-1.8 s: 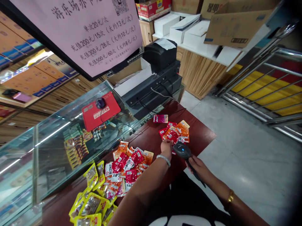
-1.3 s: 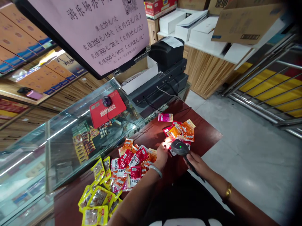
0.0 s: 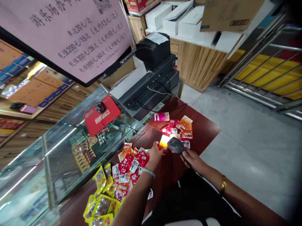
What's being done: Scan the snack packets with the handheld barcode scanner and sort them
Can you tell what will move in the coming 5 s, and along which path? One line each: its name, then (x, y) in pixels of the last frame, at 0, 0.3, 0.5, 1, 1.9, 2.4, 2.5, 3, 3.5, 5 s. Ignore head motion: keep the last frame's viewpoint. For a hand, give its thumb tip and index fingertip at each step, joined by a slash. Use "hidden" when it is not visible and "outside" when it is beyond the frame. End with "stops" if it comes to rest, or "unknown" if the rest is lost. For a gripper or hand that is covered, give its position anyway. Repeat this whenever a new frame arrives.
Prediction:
handheld barcode scanner: (176, 146) (168, 152) (167, 154) (179, 150) (168, 156) (184, 154) (184, 154) (172, 158) (167, 161) (165, 144)
orange snack packet: (164, 141) (153, 156) (151, 156) stops
magenta snack packet: (176, 137) (176, 137) (176, 137) (176, 137) (176, 137) (175, 148) (175, 148) (161, 149) (151, 156) (135, 157)
magenta snack packet: (162, 117) (162, 117) (162, 117) (162, 117) (162, 117) (162, 117) (162, 117) (162, 117) (162, 117) (154, 140)
red snack packet: (167, 131) (167, 131) (167, 131) (167, 130) (140, 154) hidden hidden hidden hidden hidden
left hand: (165, 148)/(160, 144) (152, 163)/(148, 158) (145, 156)/(141, 153) (170, 136)/(162, 129) (141, 153)/(137, 149) (174, 147)/(171, 142) (172, 146)/(171, 144) (161, 152)/(158, 145) (147, 159)/(146, 151) (156, 146)/(153, 146)
right hand: (182, 151)/(182, 157) (174, 156)/(174, 160) (173, 158)/(173, 162) (185, 156)/(182, 159) (175, 162)/(174, 165) (190, 161)/(187, 163) (190, 162)/(187, 163) (178, 165)/(178, 168) (173, 166)/(174, 170) (170, 149)/(171, 154)

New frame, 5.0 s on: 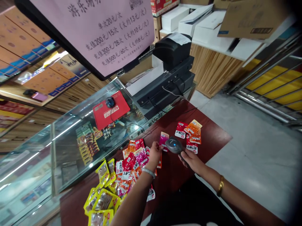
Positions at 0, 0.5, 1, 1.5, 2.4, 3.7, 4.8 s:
handheld barcode scanner: (174, 146) (173, 157) (191, 156) (186, 152) (197, 146) (189, 152) (197, 142)
magenta snack packet: (164, 141) (130, 158) stops
red snack packet: (181, 131) (181, 131) (181, 128) (170, 141) hidden hidden hidden
orange snack packet: (193, 127) (193, 127) (193, 127) (193, 127) (193, 127) (160, 151) (150, 151)
orange snack packet: (196, 138) (196, 138) (196, 138) (196, 138) (196, 138) (196, 138) (179, 135)
left hand: (162, 147)/(160, 146) (134, 164)/(129, 160) (185, 134)/(177, 129) (171, 149)/(168, 144) (186, 136)/(181, 130) (163, 150)/(159, 146) (178, 142)/(175, 139)
right hand: (180, 151)/(180, 157) (180, 164)/(178, 167) (198, 164)/(195, 169) (192, 159)/(189, 162) (202, 153)/(199, 158) (195, 159)/(190, 160) (204, 149)/(199, 153)

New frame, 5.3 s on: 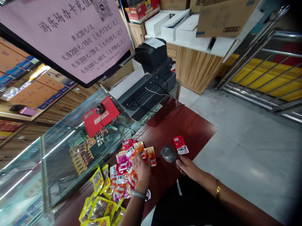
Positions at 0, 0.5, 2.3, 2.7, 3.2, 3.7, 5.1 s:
handheld barcode scanner: (169, 154) (193, 150) (164, 159) (169, 156) (173, 152) (172, 146) (167, 153)
orange snack packet: (139, 149) (145, 142) (145, 142) (147, 141) (153, 134) (161, 140) (158, 135)
red snack packet: (180, 145) (185, 139) (170, 139) stops
left hand: (148, 156)/(142, 152) (178, 145)/(177, 142) (158, 150)/(157, 147) (147, 145)/(140, 143) (153, 141)/(153, 138) (163, 147)/(163, 146) (160, 146)/(156, 139)
right hand: (175, 160)/(175, 164) (199, 157)/(198, 163) (171, 166)/(173, 169) (174, 162)/(177, 166) (178, 158)/(179, 162) (178, 153)/(178, 156) (173, 160)/(174, 165)

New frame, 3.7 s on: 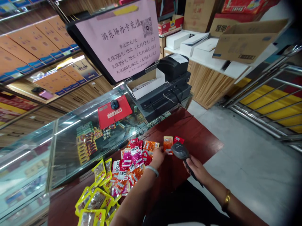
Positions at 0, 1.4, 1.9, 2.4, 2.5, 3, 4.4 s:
handheld barcode scanner: (180, 151) (174, 157) (176, 161) (176, 158) (175, 159) (160, 163) (158, 165)
orange snack packet: (168, 144) (164, 139) stops
orange snack packet: hidden (161, 164) (162, 158) (168, 145) (169, 144) (170, 149) hidden
magenta snack packet: hidden hidden hidden hidden hidden (112, 174) (149, 159)
left hand: (168, 152)/(168, 150) (166, 149)/(163, 142) (160, 163)/(157, 157) (168, 152)/(164, 146) (169, 149)/(165, 143) (142, 160)/(133, 160) (148, 165)/(144, 161)
right hand: (185, 158)/(184, 162) (180, 164)/(179, 169) (181, 168)/(182, 174) (182, 166)/(181, 171) (180, 166)/(180, 171) (165, 169)/(168, 174) (163, 171)/(164, 174)

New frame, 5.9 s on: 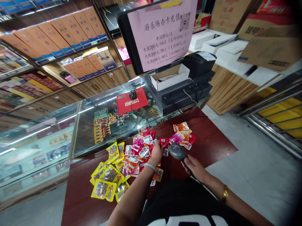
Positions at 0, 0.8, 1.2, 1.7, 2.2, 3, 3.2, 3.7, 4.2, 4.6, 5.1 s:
handheld barcode scanner: (177, 152) (174, 154) (173, 153) (174, 153) (174, 153) (175, 155) (176, 155) (171, 158) (166, 161) (167, 158) (170, 154)
red snack packet: (165, 145) (201, 147) stops
red snack packet: hidden hidden (150, 149) (161, 146) (181, 145) (181, 145) (181, 145) hidden hidden hidden hidden
red snack packet: hidden (157, 148) (157, 148) (158, 146) (159, 145) (172, 139) (176, 137) stops
red snack packet: hidden hidden hidden hidden hidden hidden hidden (144, 153) (144, 152) (146, 159) (163, 153)
left hand: (165, 145)/(163, 142) (155, 151)/(153, 147) (152, 155)/(151, 149) (161, 152)/(157, 146) (157, 146)/(156, 141) unknown
right hand: (184, 157)/(183, 163) (180, 160)/(180, 165) (180, 159)/(180, 164) (180, 158)/(180, 165) (181, 159)/(181, 164) (181, 161)/(181, 166) (182, 161)/(182, 166) (177, 163)/(177, 168) (172, 167)/(171, 169) (172, 164)/(172, 168) (176, 159)/(178, 165)

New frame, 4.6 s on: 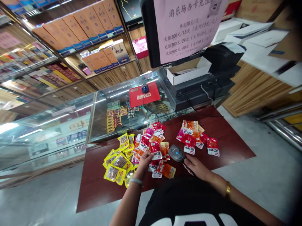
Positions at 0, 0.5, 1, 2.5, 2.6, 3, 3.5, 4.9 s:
handheld barcode scanner: (177, 153) (181, 149) (181, 150) (183, 151) (183, 151) (185, 152) (190, 150) (185, 148)
red snack packet: (156, 151) (173, 148) (209, 141) stops
orange snack packet: hidden hidden hidden hidden (166, 146) (171, 147) (191, 140) (191, 140)
left hand: (154, 153)/(150, 157) (172, 151)/(168, 153) (166, 155)/(157, 147) unknown
right hand: (183, 159)/(181, 163) (188, 154)/(188, 161) (188, 155)/(188, 162) (190, 157)/(189, 162) (191, 157)/(189, 163) (192, 158)/(191, 163) (197, 156)/(196, 163) (191, 153)/(190, 158)

